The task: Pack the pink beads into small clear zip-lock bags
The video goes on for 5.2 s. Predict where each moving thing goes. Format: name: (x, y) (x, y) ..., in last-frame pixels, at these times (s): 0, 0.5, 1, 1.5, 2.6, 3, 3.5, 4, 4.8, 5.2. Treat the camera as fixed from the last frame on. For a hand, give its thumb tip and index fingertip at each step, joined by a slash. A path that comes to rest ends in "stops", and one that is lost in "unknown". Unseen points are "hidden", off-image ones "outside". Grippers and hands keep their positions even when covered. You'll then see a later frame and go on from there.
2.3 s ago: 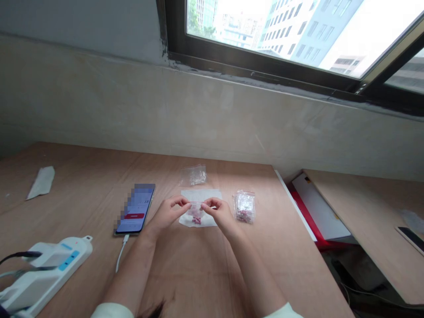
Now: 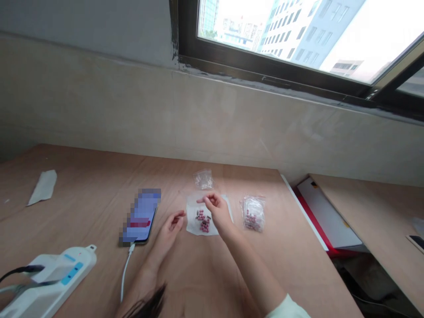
small clear zip-lock bag: (197, 204) (211, 218) (198, 221) (198, 227) (193, 219) (194, 219) (193, 224) stops
left hand: (184, 219)/(186, 215) (200, 221)/(197, 223) (194, 215)/(190, 220) (199, 235)/(202, 213) (195, 228)/(195, 212) (197, 227)/(195, 211) (197, 231)/(196, 215) stops
right hand: (206, 198)/(204, 200) (221, 208)/(224, 209) (207, 218)/(209, 223) (207, 220)/(207, 223) (209, 218)/(210, 218) (206, 216)/(205, 215) (206, 220)/(207, 220) stops

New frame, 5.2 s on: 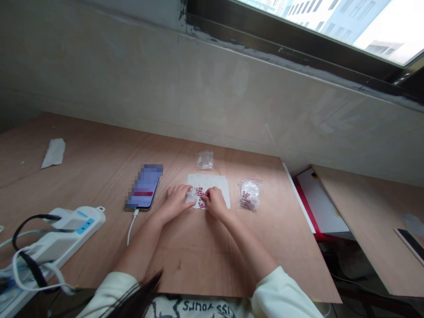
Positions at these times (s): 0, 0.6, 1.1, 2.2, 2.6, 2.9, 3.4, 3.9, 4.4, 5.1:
small clear zip-lock bag: (191, 195) (191, 194) (194, 194) (190, 192) (193, 190) (193, 193) (197, 198) (199, 197) (200, 201) (207, 196)
left hand: (195, 201)/(193, 189) (194, 201)/(192, 189) (198, 200)/(197, 187) (196, 197)/(195, 182) (198, 195)/(196, 181) (197, 201)/(198, 186) (200, 192)/(198, 182) (196, 187)/(196, 189) (200, 193)/(198, 197) (204, 188)/(203, 189)

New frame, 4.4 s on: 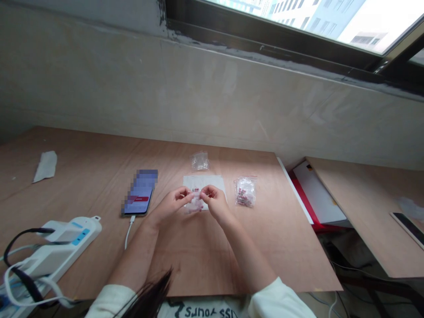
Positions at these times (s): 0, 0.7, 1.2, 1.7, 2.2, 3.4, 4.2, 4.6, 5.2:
small clear zip-lock bag: (195, 202) (202, 197) (247, 188) stops
small clear zip-lock bag: hidden hidden hidden hidden (199, 160) (197, 194) (192, 203) (191, 200) (187, 202)
left hand: (194, 194)/(192, 199) (197, 189)/(197, 190) (199, 232)/(200, 236) (205, 199)/(207, 199) (184, 202)/(185, 202) (187, 195)/(188, 196) (194, 207)/(186, 212) (186, 203)/(180, 209) (186, 212)/(190, 191)
right hand: (199, 193)/(202, 196) (207, 197)/(207, 196) (254, 183)/(258, 181) (221, 219)/(220, 222) (210, 193)/(210, 192) (210, 191)/(209, 192) (195, 205)/(194, 208) (198, 205)/(198, 209) (195, 200)/(194, 204)

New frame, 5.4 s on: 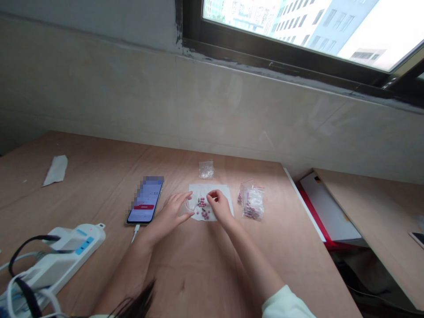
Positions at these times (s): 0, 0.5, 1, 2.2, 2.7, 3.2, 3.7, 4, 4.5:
right hand: (208, 197)/(207, 197) (201, 198)/(200, 197) (211, 212)/(209, 212) (211, 219)/(208, 219) (204, 207)/(203, 206) (203, 209)/(204, 209) (198, 206)/(197, 206) (207, 204)/(205, 202) (207, 215)/(204, 215)

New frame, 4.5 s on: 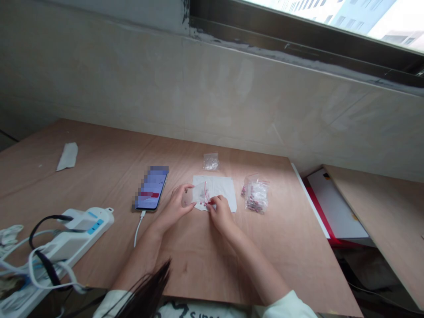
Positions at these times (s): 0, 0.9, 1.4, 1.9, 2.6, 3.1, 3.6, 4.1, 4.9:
small clear zip-lock bag: (197, 193) (201, 196) (197, 192) (192, 193) (196, 195) (191, 196) (200, 199) (206, 202) (206, 200)
left hand: (194, 202)/(194, 187) (203, 204)/(202, 188) (187, 192)/(188, 190) (179, 191)/(182, 189) (184, 193)/(185, 190) (179, 195)/(181, 192) (192, 194)/(192, 192) (202, 192)/(202, 190) (203, 192)/(201, 195)
right hand: (210, 205)/(207, 205) (211, 191)/(208, 192) (215, 189)/(213, 191) (210, 203)/(208, 203) (210, 191)/(209, 191) (208, 203)/(206, 203) (212, 191)/(209, 192) (210, 195)/(209, 193) (214, 193)/(215, 196)

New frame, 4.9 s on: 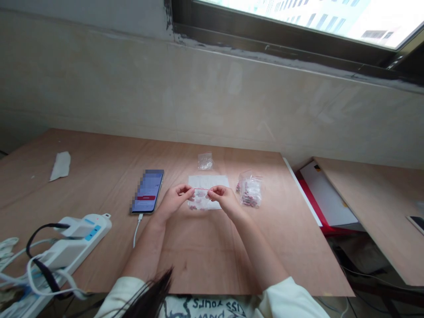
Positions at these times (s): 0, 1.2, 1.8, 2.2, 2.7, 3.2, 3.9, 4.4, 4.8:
small clear zip-lock bag: (200, 198) (204, 203) (214, 193) (248, 184) (250, 184) (250, 188) stops
small clear zip-lock bag: hidden hidden hidden (206, 160) (206, 160) (204, 160) (201, 192) (199, 199) (201, 195)
left hand: (197, 191)/(195, 194) (200, 188)/(200, 196) (186, 192)/(188, 196) (185, 200)/(186, 205) (186, 202)/(187, 205) (185, 201)/(187, 206) (191, 197)/(193, 196) (202, 197)/(195, 202) (202, 199)/(199, 204)
right hand: (207, 192)/(210, 194) (208, 191)/(210, 194) (215, 195)/(215, 198) (245, 181)/(245, 180) (244, 188)/(246, 182) (210, 171)/(206, 164) (216, 184)/(214, 186) (201, 202)/(202, 203) (199, 203)/(199, 210)

